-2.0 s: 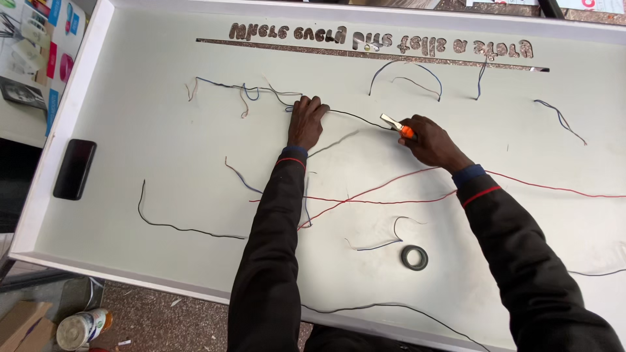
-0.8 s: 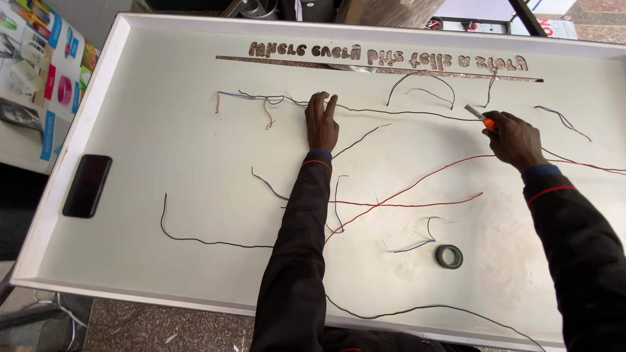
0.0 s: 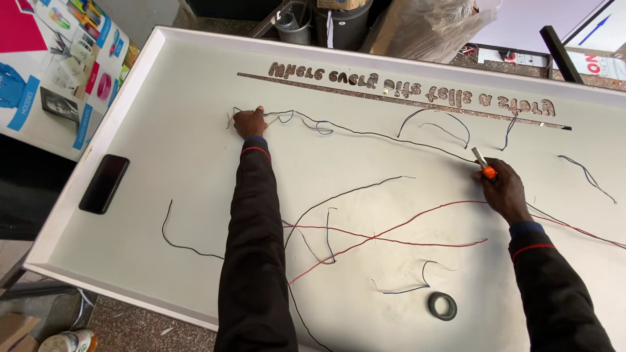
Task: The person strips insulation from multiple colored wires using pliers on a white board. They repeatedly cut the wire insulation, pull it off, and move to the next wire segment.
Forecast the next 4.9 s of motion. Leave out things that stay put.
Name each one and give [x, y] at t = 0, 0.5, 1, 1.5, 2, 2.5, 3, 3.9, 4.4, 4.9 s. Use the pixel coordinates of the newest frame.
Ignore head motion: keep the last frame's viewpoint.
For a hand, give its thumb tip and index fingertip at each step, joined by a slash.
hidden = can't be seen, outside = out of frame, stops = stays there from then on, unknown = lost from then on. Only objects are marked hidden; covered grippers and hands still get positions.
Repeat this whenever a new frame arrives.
orange-handled pliers: [487, 170] [487, 173] [489, 169] [483, 171] [483, 173] [485, 171] [481, 174] [418, 164] [409, 154] [407, 151]
long black wire: [401, 141] [399, 149] [399, 148] [398, 152] [397, 145] [410, 148] [414, 142] [410, 140] stops
left hand: [262, 108]/[261, 120] [262, 109]/[248, 115] [250, 108]/[251, 112] [243, 116]/[243, 109] [250, 106]/[248, 108] [397, 144]/[396, 145] [401, 141]/[399, 145] [393, 137]/[393, 137] stops
right hand: [480, 176]/[482, 167] [475, 174]/[480, 171] [484, 169]/[491, 167] [478, 170]/[486, 169] [481, 177]/[488, 165] [485, 177]/[492, 165] [480, 174]/[488, 154] [411, 174]/[415, 158] [403, 160]/[401, 157] [400, 156]/[398, 152]

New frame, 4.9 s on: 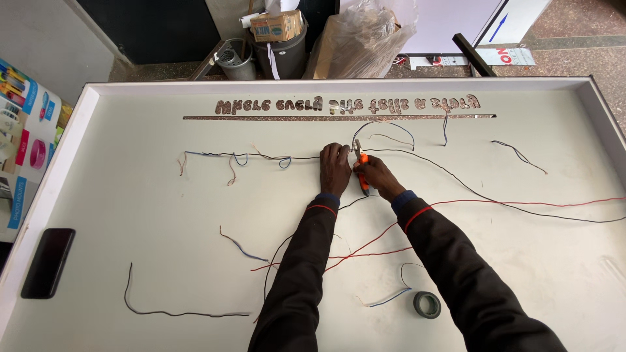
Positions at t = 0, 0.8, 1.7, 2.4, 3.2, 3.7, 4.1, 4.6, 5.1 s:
orange-handled pliers: [363, 163] [358, 159] [357, 163] [365, 159] [363, 192] stops
long black wire: [360, 150] [355, 146] [354, 150] [356, 147] [350, 132] [352, 143] stops
short blue and black lead wire: [360, 128] [360, 128] [360, 128] [360, 128] [360, 128] [359, 124] [360, 137] stops
left hand: [345, 151]/[348, 151] [328, 154]/[334, 152] [328, 150]/[331, 145] [346, 149]/[342, 144] [348, 142]/[342, 137] [347, 143]/[348, 135] [351, 149]/[352, 141] [348, 148]/[351, 149] [348, 147]/[348, 149]
right hand: [357, 169]/[355, 166] [349, 162]/[349, 159] [351, 167]/[350, 161] [356, 169]/[356, 160] [357, 165]/[353, 156] [347, 140]/[349, 142] [358, 147]/[358, 139] [359, 139]/[364, 132] [358, 143]/[357, 145]

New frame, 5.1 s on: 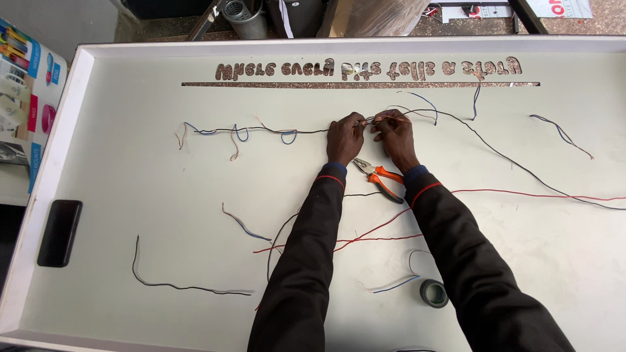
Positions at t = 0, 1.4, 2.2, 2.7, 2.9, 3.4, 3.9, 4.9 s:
long black wire: [370, 121] [372, 133] stops
short blue and black lead wire: [376, 117] [367, 108] [363, 111] stops
left hand: [363, 121]/[364, 124] [367, 141]/[369, 131] [365, 137]/[367, 135] [362, 130]/[366, 132] [361, 129]/[366, 131] [365, 133]/[367, 136] stops
right hand: [375, 118]/[374, 120] [377, 131]/[376, 130] [374, 129]/[372, 131] [381, 125]/[391, 120] [374, 144]/[372, 135] [375, 132]/[375, 137] [368, 144]/[367, 138] [377, 128]/[379, 132]

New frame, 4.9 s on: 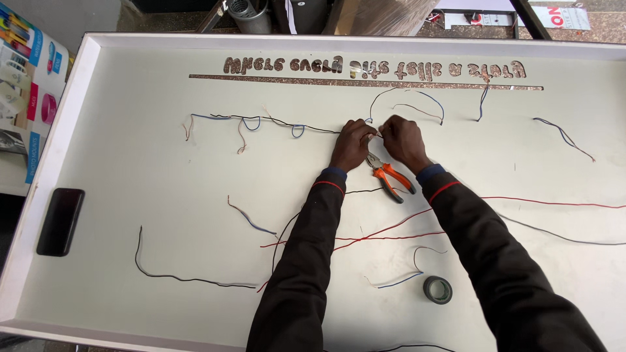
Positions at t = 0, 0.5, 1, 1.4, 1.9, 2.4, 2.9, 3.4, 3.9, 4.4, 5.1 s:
right hand: [384, 126]/[386, 130] [385, 138]/[382, 132] [378, 133]/[376, 138] [382, 128]/[383, 130] [381, 138]/[378, 135] [380, 138]/[379, 132] [377, 134]/[389, 120] [379, 133]/[376, 139] [380, 134]/[380, 133] [383, 128]/[386, 125] [376, 134]/[371, 140]

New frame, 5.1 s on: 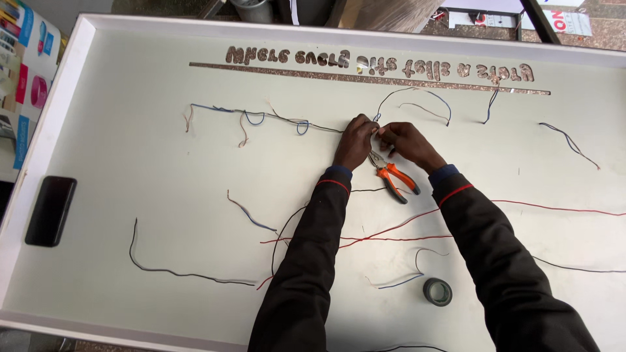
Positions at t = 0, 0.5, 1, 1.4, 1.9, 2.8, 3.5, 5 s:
short blue and black lead wire: [379, 107] [379, 108] [378, 107] [379, 107] [378, 106] [379, 107] [378, 105] [374, 93]
left hand: [372, 128]/[377, 132] [373, 129]/[378, 131] [374, 128]/[377, 131] [374, 128]/[376, 131] [374, 128]/[377, 132] [375, 130]/[381, 133] [380, 132]/[383, 133] [353, 157]/[359, 156]
right hand: [382, 134]/[377, 140] [385, 136]/[387, 134] [381, 121]/[380, 139] [383, 133]/[384, 132] [382, 134]/[378, 139] [384, 129]/[381, 139] [391, 120]/[386, 131] [425, 177]/[433, 156]

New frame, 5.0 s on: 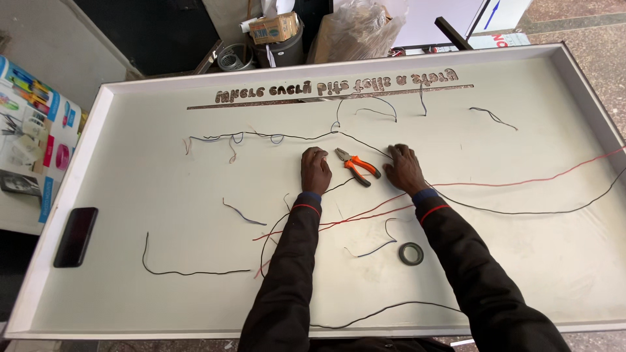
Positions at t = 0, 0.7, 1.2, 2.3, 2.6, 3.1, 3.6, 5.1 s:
orange-handled pliers: [356, 164] [380, 161] [399, 153] [384, 134] [385, 131] [383, 131] [381, 129] [381, 138]
long black wire: [346, 135] [346, 135] [376, 125] [379, 120] [378, 118] [378, 117] [378, 116] [374, 119]
left hand: [322, 158]/[327, 156] [335, 155]/[334, 158] [367, 122]/[374, 124] [369, 116]/[376, 114] [372, 115]/[376, 112] [359, 119]/[363, 112] [359, 117]/[364, 111] [369, 119]/[370, 120]
right hand: [385, 166]/[389, 148] [383, 172]/[389, 152] [397, 149]/[390, 150] [378, 135]/[376, 133] [378, 131]/[376, 129] [375, 135]/[373, 127] [375, 135]/[372, 126] [381, 151]/[381, 131]

